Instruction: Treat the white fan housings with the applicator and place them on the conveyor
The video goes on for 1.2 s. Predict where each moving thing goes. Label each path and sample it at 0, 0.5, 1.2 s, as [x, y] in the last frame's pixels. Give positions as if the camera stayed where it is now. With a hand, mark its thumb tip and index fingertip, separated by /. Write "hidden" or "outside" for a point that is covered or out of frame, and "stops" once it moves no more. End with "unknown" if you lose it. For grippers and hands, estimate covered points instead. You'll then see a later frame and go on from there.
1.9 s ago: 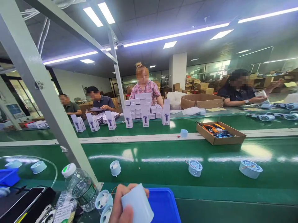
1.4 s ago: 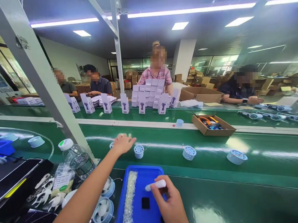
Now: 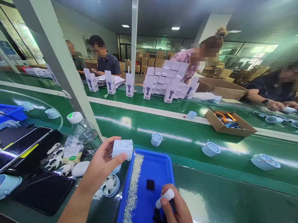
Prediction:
white applicator pen: [165, 198] [167, 191] [157, 171]
white fan housing: [122, 150] [124, 151] [127, 154]
left hand: [127, 149]/[121, 139] [127, 150]/[122, 141] [131, 153]/[126, 143]
right hand: [163, 197]/[160, 198] [163, 192]/[161, 191] [157, 173]/[153, 171]

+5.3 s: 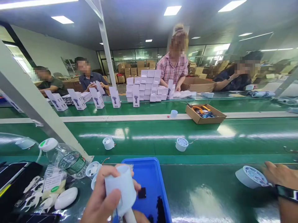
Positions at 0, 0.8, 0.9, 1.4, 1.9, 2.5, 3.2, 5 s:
white applicator pen: [129, 215] [154, 184] [154, 184] [154, 184] [152, 186] [149, 188] [156, 201] hidden
white fan housing: [109, 143] [117, 140] [118, 140] [120, 139] [109, 162] [97, 175] [101, 180] [105, 191]
right hand: [220, 167]/[214, 172] [153, 179]/[152, 184] [152, 179]/[152, 185] [153, 180]/[152, 183] [152, 184]/[150, 185] [147, 185]/[146, 188] [153, 198]/[152, 200] [194, 137]/[191, 150]

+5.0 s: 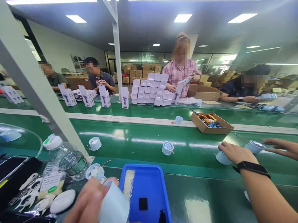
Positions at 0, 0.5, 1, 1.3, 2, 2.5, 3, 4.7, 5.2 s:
white applicator pen: hidden [142, 184] [144, 192] [143, 191] [154, 189] [169, 205] [169, 200] hidden hidden
white fan housing: [113, 204] [133, 157] [129, 154] stops
white fan housing: [95, 144] [95, 144] [95, 144] [101, 147] [115, 154] [108, 175] [106, 178] [108, 190] [120, 168]
left hand: [107, 182]/[110, 191] [134, 154]/[129, 151] [120, 141]/[118, 137] [116, 142]/[114, 138] [120, 154]/[120, 149] [109, 171]/[108, 162] [107, 171]/[107, 165] [108, 184]/[106, 184] unknown
right hand: [208, 150]/[205, 164] [152, 188]/[144, 188] [144, 191]/[142, 192] [143, 191]/[141, 189] [152, 187]/[150, 188] [167, 202]/[164, 200] [168, 198]/[166, 196] unknown

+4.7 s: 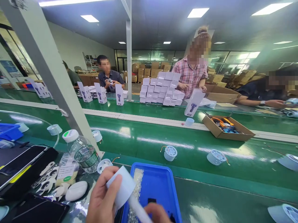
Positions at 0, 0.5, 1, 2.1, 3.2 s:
white applicator pen: hidden hidden [160, 189] [153, 212] [179, 204]
white fan housing: [121, 186] [133, 165] [142, 151] [177, 150] [177, 150]
white fan housing: [105, 167] [105, 167] [105, 167] [111, 166] [118, 168]

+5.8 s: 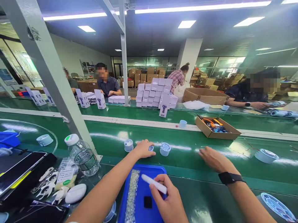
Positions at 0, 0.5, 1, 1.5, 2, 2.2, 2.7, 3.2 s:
white applicator pen: [154, 183] [148, 185] [156, 185] [157, 188] [157, 189] [156, 186] [155, 188] hidden
white fan housing: [129, 145] [129, 143] [120, 157] [115, 168] [114, 169] [115, 168] [114, 171] [116, 172]
left hand: [154, 147]/[153, 143] [133, 145]/[133, 141] [125, 158]/[127, 153] [119, 169]/[120, 164] [119, 170]/[120, 166] [120, 171]/[121, 166] [120, 172]/[120, 167] [120, 174]/[121, 167]
right hand: [154, 183]/[155, 183] [148, 185]/[146, 183] [152, 185]/[152, 189] [154, 186]/[154, 190] [155, 186]/[155, 190] [154, 186]/[153, 189] [152, 185]/[153, 190] unknown

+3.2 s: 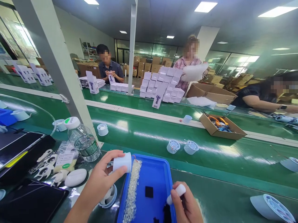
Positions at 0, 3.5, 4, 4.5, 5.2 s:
white applicator pen: hidden hidden hidden [139, 204] [152, 174]
white fan housing: [122, 163] hidden hidden [132, 173] [131, 148]
white fan housing: [102, 129] [102, 129] [102, 129] [102, 129] [136, 136]

